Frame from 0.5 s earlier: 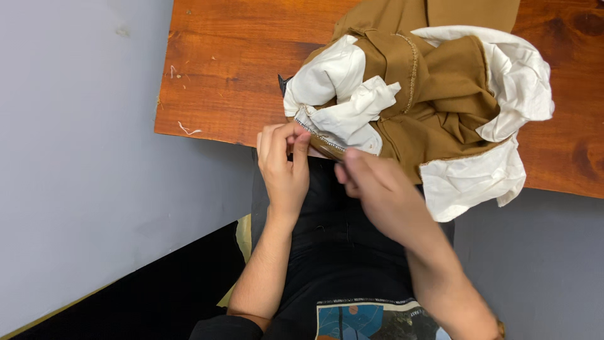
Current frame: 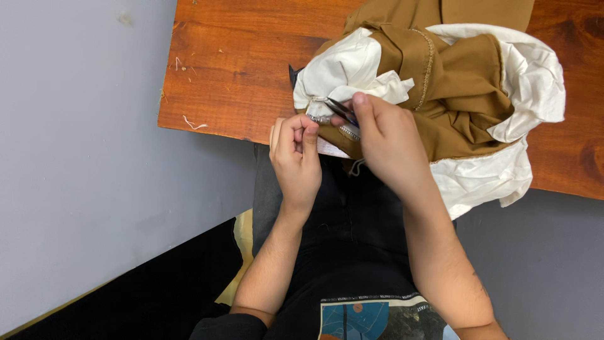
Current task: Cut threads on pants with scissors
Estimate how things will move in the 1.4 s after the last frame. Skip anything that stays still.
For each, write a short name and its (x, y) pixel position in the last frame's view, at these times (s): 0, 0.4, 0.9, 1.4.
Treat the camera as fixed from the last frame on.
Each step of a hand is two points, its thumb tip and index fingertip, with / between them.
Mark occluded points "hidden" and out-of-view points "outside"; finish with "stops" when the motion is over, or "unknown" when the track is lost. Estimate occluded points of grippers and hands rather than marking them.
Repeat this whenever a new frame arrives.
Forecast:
small dark thread scissors: (343, 111) (333, 112) (327, 114) (324, 115)
right hand: (353, 93)/(344, 122) (343, 103)/(341, 143) (336, 105)/(343, 140) (336, 107)/(338, 139)

